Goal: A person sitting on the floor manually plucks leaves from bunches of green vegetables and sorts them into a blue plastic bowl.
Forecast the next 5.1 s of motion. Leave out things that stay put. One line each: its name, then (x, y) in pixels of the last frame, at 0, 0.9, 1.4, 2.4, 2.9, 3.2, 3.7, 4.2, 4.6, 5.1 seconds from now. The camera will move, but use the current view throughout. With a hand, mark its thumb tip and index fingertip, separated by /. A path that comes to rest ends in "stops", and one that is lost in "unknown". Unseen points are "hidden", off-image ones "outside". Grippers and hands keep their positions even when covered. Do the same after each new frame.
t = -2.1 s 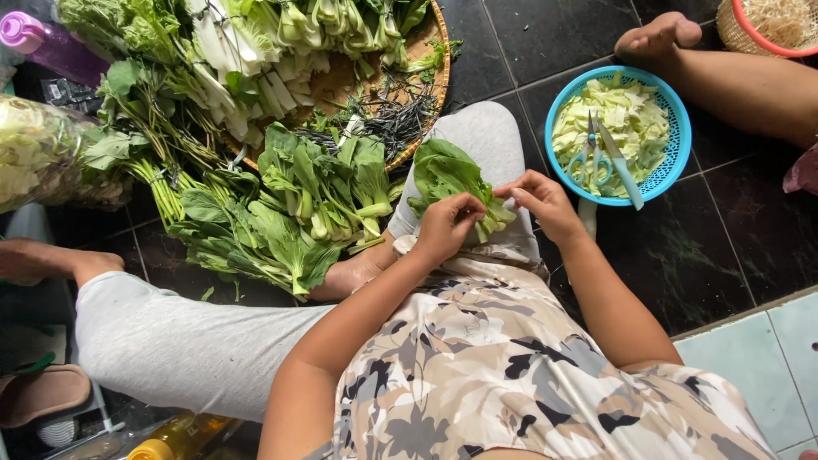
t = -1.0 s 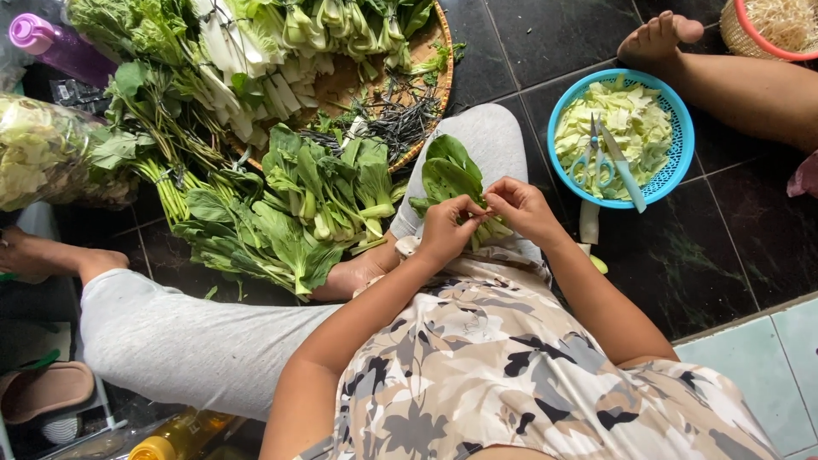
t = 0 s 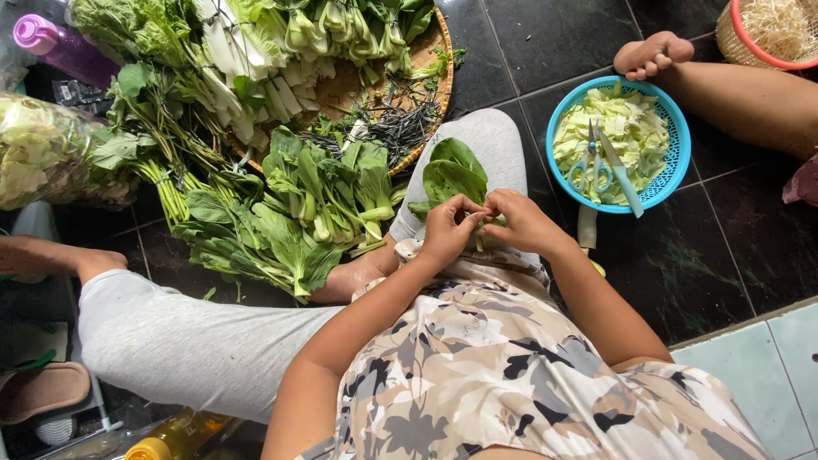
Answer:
left hand: (485, 215)/(484, 213) (466, 219)/(462, 219) (461, 220)/(456, 217) (468, 215)/(471, 213) (467, 216)/(468, 214) (464, 214)/(467, 213) (465, 217)/(463, 216) (468, 215)/(468, 216) stops
right hand: (484, 230)/(491, 219) (505, 199)/(506, 196) (493, 209)/(495, 205) (474, 214)/(475, 212) (474, 210)/(473, 207) (474, 212)/(472, 213) (474, 213)/(479, 214) (480, 207)/(476, 207) (479, 211)/(480, 210) (484, 210)/(486, 213)

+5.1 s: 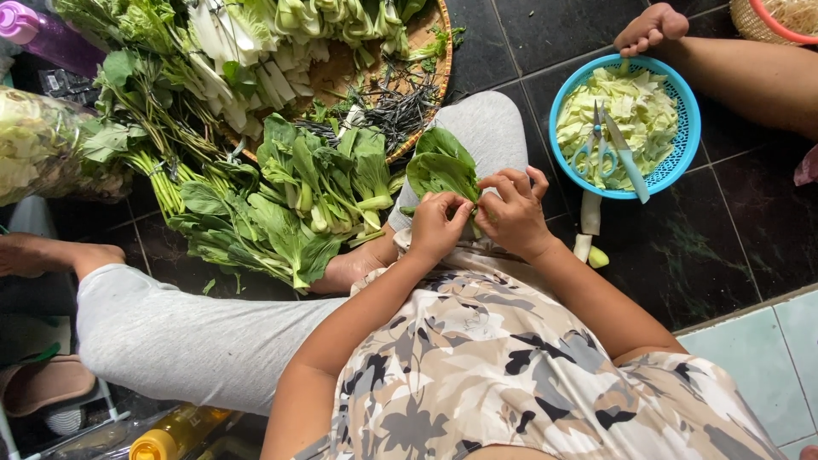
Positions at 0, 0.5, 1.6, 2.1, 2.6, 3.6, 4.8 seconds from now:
broad-leafed bok choy bunch: (447, 172) (451, 175) (450, 185) outside outside (396, 3) (396, 3)
thin dark tie strip: hidden hidden hidden hidden hidden (377, 75) (494, 192)
left hand: (469, 206)/(466, 208) (463, 204)/(458, 208) (290, 234)/(276, 213) (190, 262)/(173, 243) (209, 264)/(194, 243) (271, 233)/(257, 218) (443, 226)/(445, 239)
right hand: (482, 202)/(484, 206) (492, 204)/(493, 206) (487, 204)/(486, 200) outside (327, 0)/outside (373, 28)/(371, 18) (525, 160)/(531, 138)

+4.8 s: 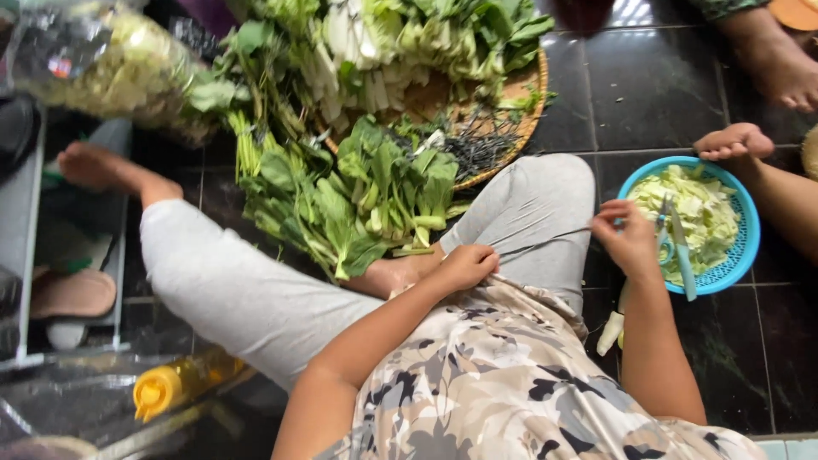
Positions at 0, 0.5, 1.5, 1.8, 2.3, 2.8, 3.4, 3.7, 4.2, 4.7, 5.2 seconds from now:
bunch of bok choy stalks and leaves: hidden hidden (369, 120) (474, 145) (550, 224) (570, 238) (570, 238) (570, 238) (570, 238) (560, 218) (552, 221)
thin dark tie strip: (547, 243) (499, 251) (499, 251) (499, 251) (499, 251) (526, 255) (599, 260) stops
left hand: (497, 259)/(494, 272) (487, 285)/(471, 237) (345, 249)/(340, 251) (339, 251)/(326, 240) (356, 248)/(333, 226) (328, 224)/(334, 220) (364, 220)/(364, 202) (335, 204)/(325, 188) (510, 247)/(496, 195) (466, 248)/(464, 233) (387, 197)/(371, 193)
right hand: (592, 223)/(604, 205) (389, 204)/(384, 194) (399, 125)/(399, 103) (491, 146)/(498, 133) (551, 260)/(560, 258) (574, 247)/(581, 245) (414, 250)/(410, 230) (426, 243)/(412, 242) (523, 196)/(517, 200) (567, 251)/(577, 232) (557, 253)/(572, 234)

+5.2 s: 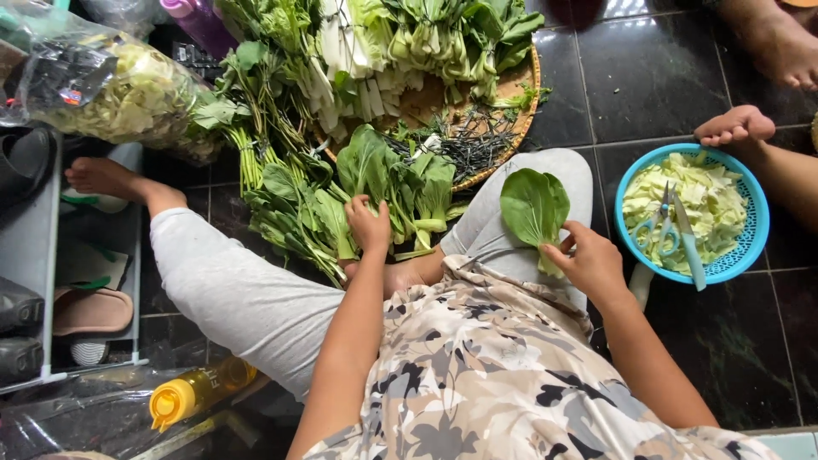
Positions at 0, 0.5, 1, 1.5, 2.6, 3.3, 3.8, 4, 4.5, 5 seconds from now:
bunch of bok choy stalks and leaves: (537, 217) (540, 225) (540, 227) (542, 230) (536, 212) (536, 212) (536, 212) (554, 203) (545, 208) (549, 217)
thin dark tie strip: (501, 253) (501, 253) (501, 253) (501, 253) (501, 253) (501, 253) (501, 253) (501, 253) (501, 253) (555, 251)
leafy bok choy head: (366, 169) (366, 175) (368, 175) (359, 159) (375, 164) (395, 169) (362, 193) stops
left hand: (382, 203)/(366, 200) (381, 193)/(361, 191) (386, 201)/(367, 201) (367, 182)/(358, 184) (399, 200)/(396, 217) (413, 211)/(408, 199) (404, 213)/(369, 220) (479, 241)/(470, 226) (526, 252)/(520, 253) (540, 256)/(535, 253)
right hand: (547, 249)/(562, 230) (548, 252)/(576, 225) (552, 252)/(573, 224) (555, 256)/(573, 229) (427, 215)/(427, 188) (467, 209)/(464, 197) (585, 212)/(592, 196) (558, 236)/(563, 211) (522, 271)/(533, 227) (576, 265)/(576, 252)

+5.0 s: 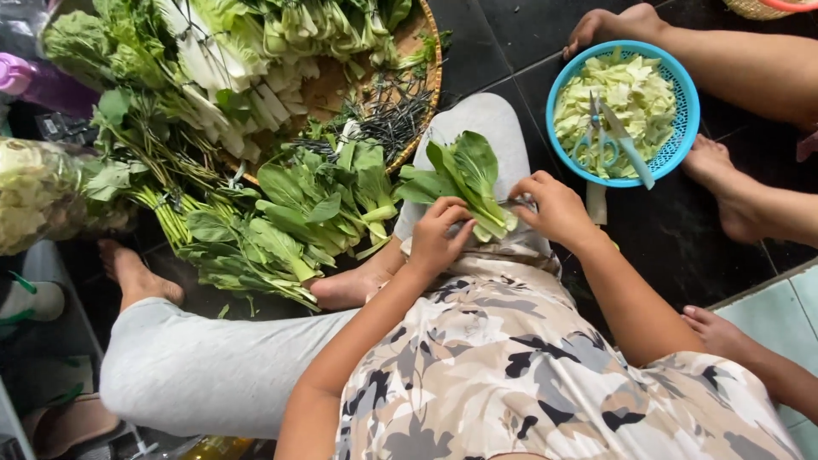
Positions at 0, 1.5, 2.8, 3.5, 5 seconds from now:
bunch of bok choy stalks and leaves: (463, 185) (454, 196) (457, 191) (452, 197) (441, 195)
thin dark tie strip: (492, 208) (477, 212) (527, 181) (423, 104) hidden
left hand: (475, 222)/(470, 220) (474, 220)/(470, 209) (478, 222)/(480, 211) (469, 228)/(478, 206) (455, 213)/(454, 189)
right hand: (518, 215)/(514, 201) (482, 228)/(483, 217) (579, 141)/(583, 143) (431, 101)/(439, 95) (335, 22)/(336, 17)

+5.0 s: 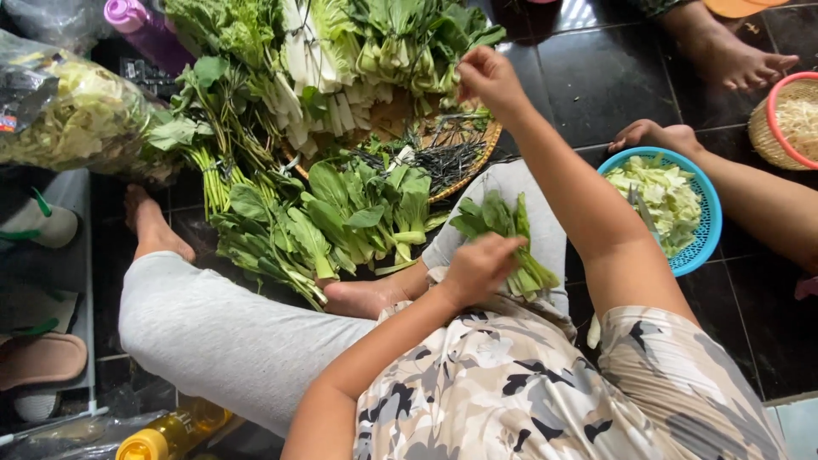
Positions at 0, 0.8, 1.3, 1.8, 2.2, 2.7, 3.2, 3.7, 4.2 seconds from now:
thin dark tie strip: (454, 100) (517, 313) (517, 305) (521, 301) (525, 278) (532, 268) stops
left hand: (517, 261)/(526, 239) (497, 314)/(496, 323) (495, 297)/(486, 303) (480, 299)/(472, 307) (474, 289)/(469, 294) (495, 266)/(497, 265) (522, 271)/(525, 266) (524, 274)/(521, 261) (525, 276)/(522, 270)
right hand: (459, 66)/(460, 62) (535, 319)/(539, 328) (545, 308)/(546, 303) (549, 304)/(554, 295) (556, 274)/(557, 267) (553, 263)/(559, 257) (529, 267)/(535, 262) (533, 277)/(528, 274) (530, 265)/(529, 268)

